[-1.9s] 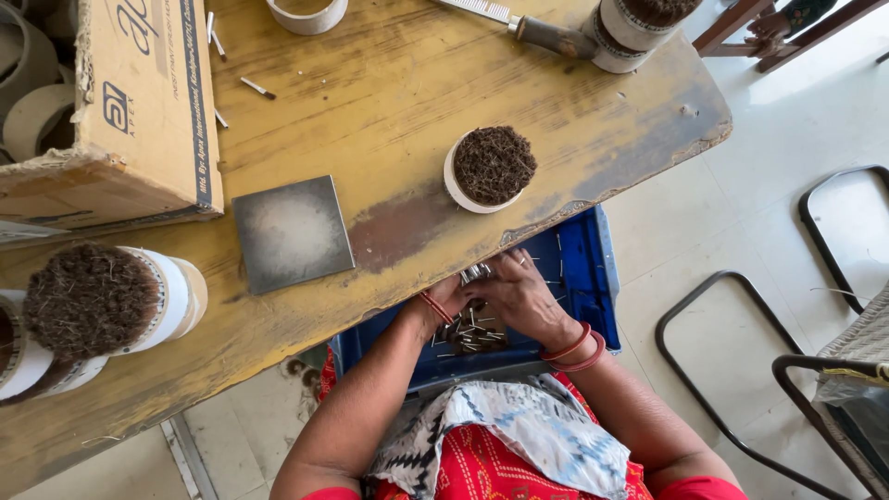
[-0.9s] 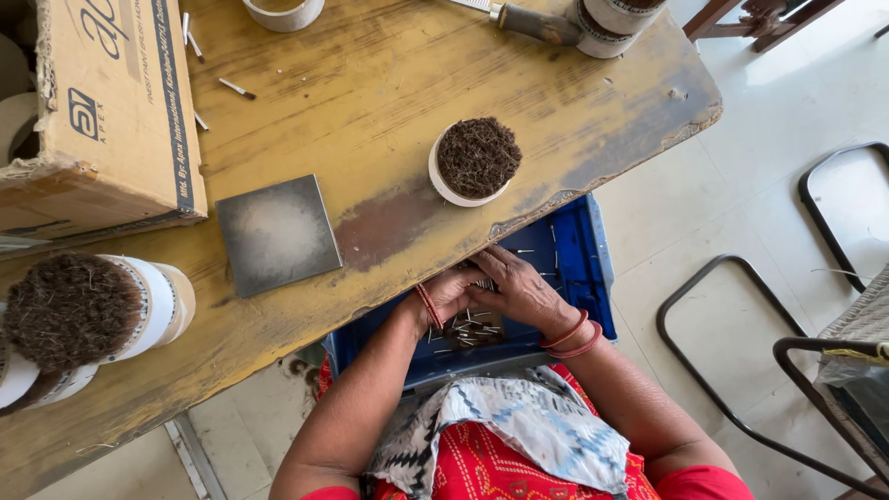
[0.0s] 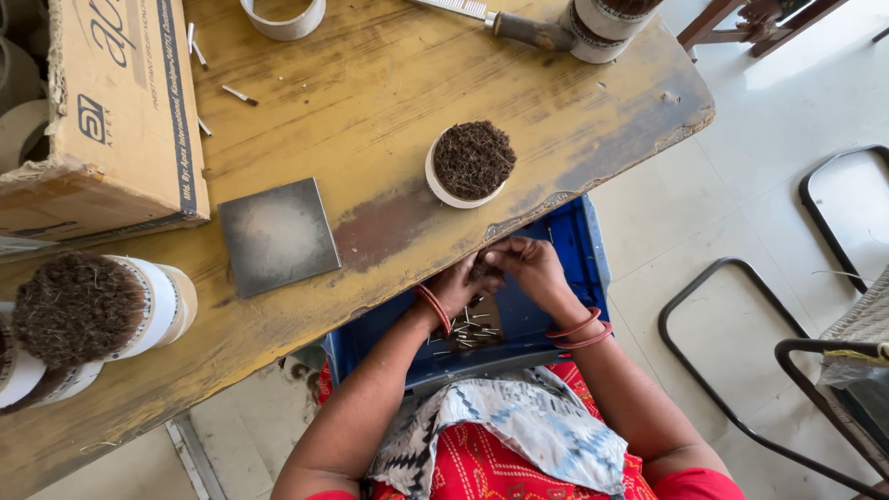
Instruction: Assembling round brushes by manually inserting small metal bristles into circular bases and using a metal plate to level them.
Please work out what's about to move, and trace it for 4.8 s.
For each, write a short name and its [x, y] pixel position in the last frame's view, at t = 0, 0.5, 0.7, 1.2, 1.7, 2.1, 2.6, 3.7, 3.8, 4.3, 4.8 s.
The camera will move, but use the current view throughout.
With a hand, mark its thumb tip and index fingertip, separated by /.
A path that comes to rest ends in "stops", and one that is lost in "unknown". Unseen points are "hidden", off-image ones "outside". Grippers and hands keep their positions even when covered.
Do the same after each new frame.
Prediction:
round brown bristle bundle in a pale ring: [471, 162] [471, 162] [471, 162] [471, 162] [471, 162] [471, 162] [488, 148] [484, 138] [486, 140] stops
handful of small metal-tipped bristle tufts: [486, 261] [469, 274] [472, 272] [480, 268] [535, 262] [552, 173] [526, 194] [493, 184] [494, 192] [498, 178] [508, 176]
left hand: [496, 277]/[496, 245] [493, 284]/[501, 270] [474, 265]/[471, 253] [493, 289]/[487, 239] [469, 313]/[471, 292] [494, 218]/[458, 105] [497, 195]/[506, 103] [503, 204]/[487, 67] [504, 207]/[494, 69] [509, 206]/[494, 64] [509, 203]/[487, 59]
right hand: [490, 259]/[485, 254] [468, 300]/[462, 252] [473, 297]/[473, 263] [478, 289]/[472, 270] [553, 266]/[545, 253] [568, 174]/[544, 163] [518, 188]/[508, 181] [503, 188]/[481, 166] [499, 194]/[478, 176] [518, 175]/[493, 162] [521, 165]/[496, 151]

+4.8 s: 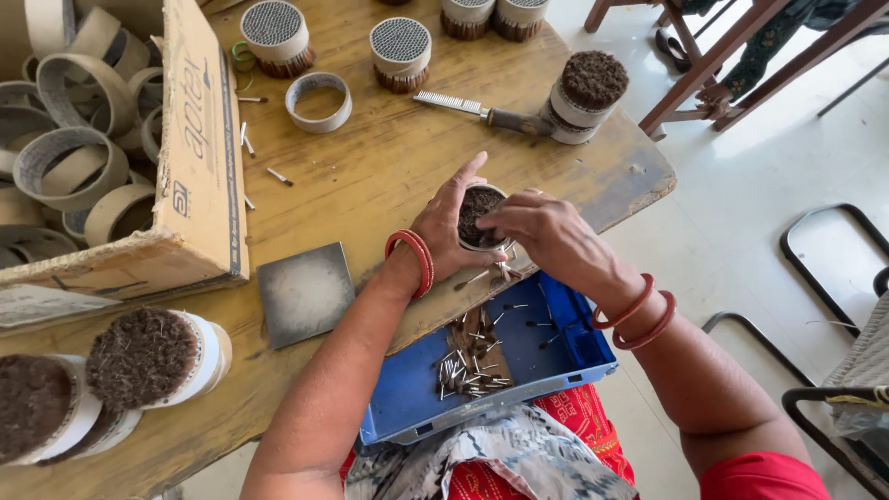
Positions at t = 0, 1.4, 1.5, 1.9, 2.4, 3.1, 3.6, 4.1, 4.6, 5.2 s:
round brown bristle bundle in a pale ring: [483, 217] [479, 220] [479, 220] [485, 223] [482, 219] [484, 223] [485, 225] [479, 219] [469, 202] [475, 209]
left hand: [503, 267]/[477, 154] [503, 265]/[465, 153] [501, 266]/[469, 154] [506, 271]/[478, 157] [506, 272]/[476, 157] [507, 273]/[478, 157] [506, 269]/[476, 157] [503, 260]/[455, 147] [497, 248]/[438, 144] [502, 246]/[441, 143]
right hand: [510, 235]/[489, 225] [503, 241]/[497, 219] [502, 240]/[500, 231] [500, 252]/[496, 248] [490, 251]/[485, 243] [505, 247]/[494, 220] [492, 257]/[487, 228] [509, 251]/[541, 148] [485, 238]/[507, 139] [477, 258]/[492, 164]

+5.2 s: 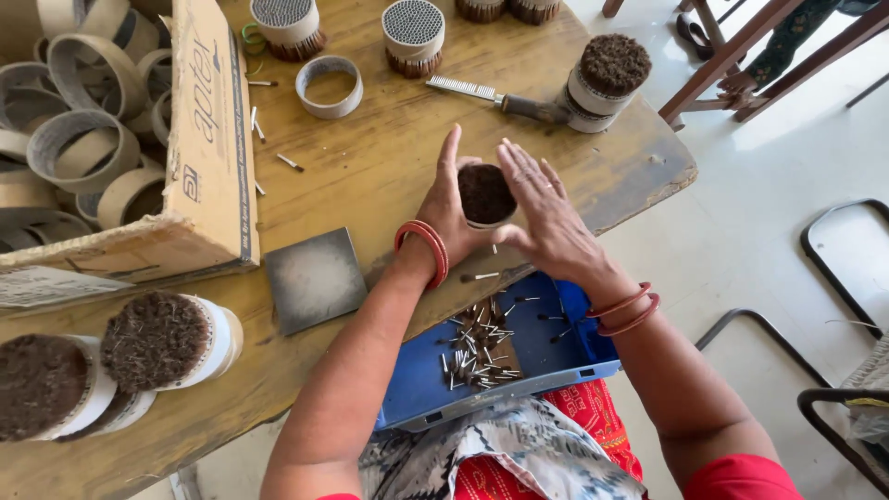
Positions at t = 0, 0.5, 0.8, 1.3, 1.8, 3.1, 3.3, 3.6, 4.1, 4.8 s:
round brown bristle bundle in a pale ring: [486, 194] [472, 184] [476, 196] [474, 200] [470, 208] [476, 202] [475, 207] [473, 218] [479, 215] [484, 202]
left hand: [514, 233]/[452, 125] [503, 221]/[435, 125] [504, 236]/[438, 129] [509, 234]/[446, 130] [500, 240]/[432, 135] [477, 233]/[457, 162] [477, 240]/[454, 168] [472, 257]/[449, 183] [491, 257]/[495, 178] [503, 249]/[492, 163]
right hand: [488, 244]/[504, 148] [485, 253]/[505, 211] [511, 274]/[509, 240] [467, 262]/[483, 161] [459, 261]/[472, 145] [491, 233]/[470, 162] [486, 243]/[471, 163] [482, 253]/[479, 175] [503, 249]/[480, 212] [504, 244]/[477, 211]

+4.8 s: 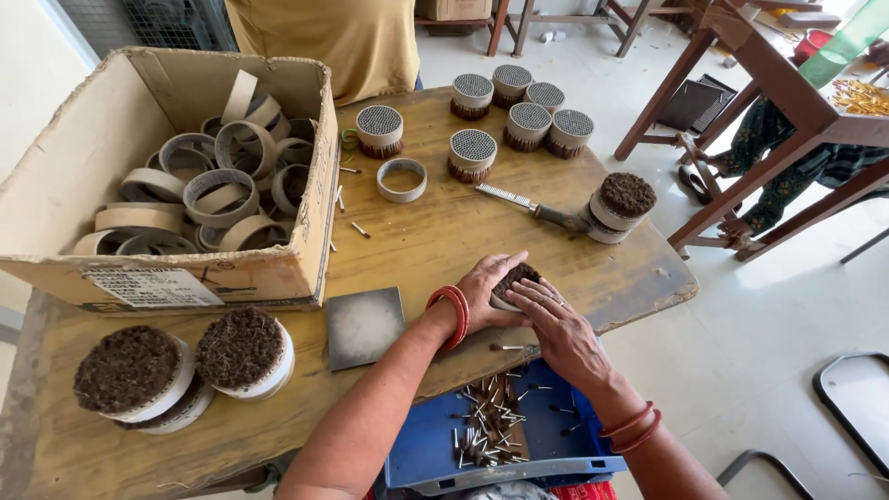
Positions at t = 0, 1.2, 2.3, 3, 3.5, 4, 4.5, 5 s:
round brown bristle bundle in a pale ring: [514, 285] [495, 266] [502, 281] [500, 282] [498, 283] [496, 268] stops
single metal-tipped bristle tuft: [507, 347] [507, 347] [514, 307] hidden hidden hidden hidden hidden
left hand: [526, 329]/[523, 256] [524, 295]/[476, 222] [512, 321]/[514, 254] [514, 326]/[503, 237] [513, 316]/[484, 222] [515, 306]/[473, 218] stops
right hand: [529, 321]/[510, 289] [537, 397]/[549, 397] [520, 300]/[521, 293] [515, 310]/[511, 303] [481, 321]/[506, 233] [497, 416]/[483, 411] [459, 399]/[451, 396] [445, 417]/[433, 418]

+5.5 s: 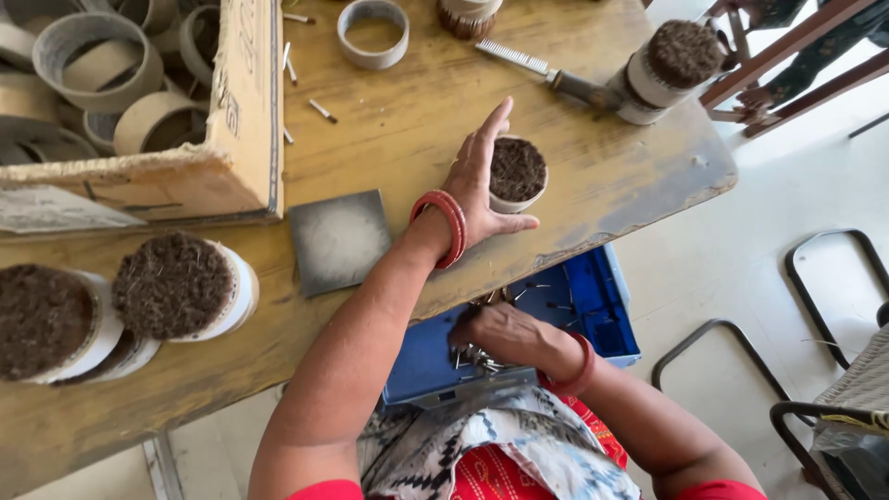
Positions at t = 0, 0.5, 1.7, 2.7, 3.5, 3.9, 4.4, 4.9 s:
round brown bristle bundle in a pale ring: [517, 172] [532, 181] [529, 184] [516, 188] [524, 209] [498, 204] [506, 196] [453, 172]
left hand: [534, 228]/[504, 100] [543, 233]/[530, 113] [545, 238]/[528, 111] [517, 215]/[506, 140] [493, 233]/[504, 158] [490, 139]/[480, 173] [485, 230]/[471, 171] [442, 110]/[438, 152]
right hand: [477, 339]/[458, 344] [594, 239]/[573, 230] [555, 207]/[548, 201] [533, 226]/[516, 138] [531, 257]/[535, 161] [508, 252]/[499, 146] [537, 230]/[534, 149] [459, 215]/[448, 122]

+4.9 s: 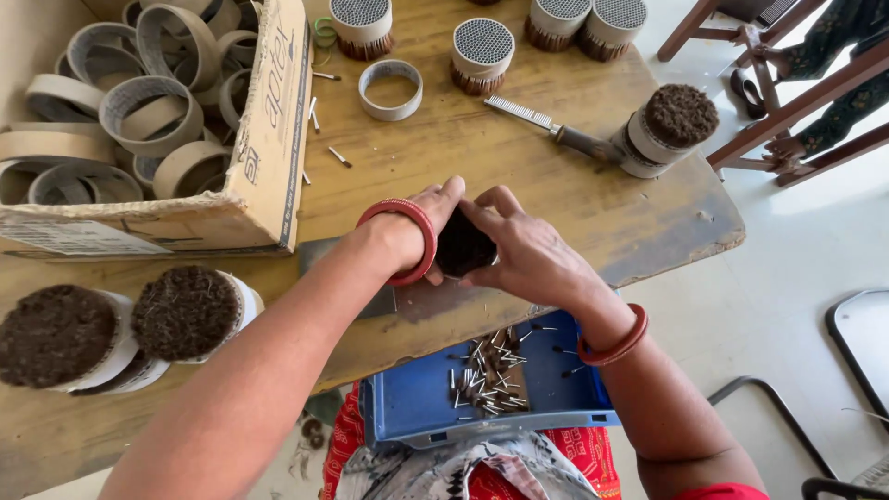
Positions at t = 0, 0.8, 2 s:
round brown bristle bundle in a pale ring: [464, 242] [489, 242] [500, 255]
left hand: [456, 185]/[452, 218] [472, 287]/[482, 211] [481, 299]/[494, 216]
right hand: [467, 285]/[460, 197] [491, 292]/[490, 207] [498, 299]/[507, 214]

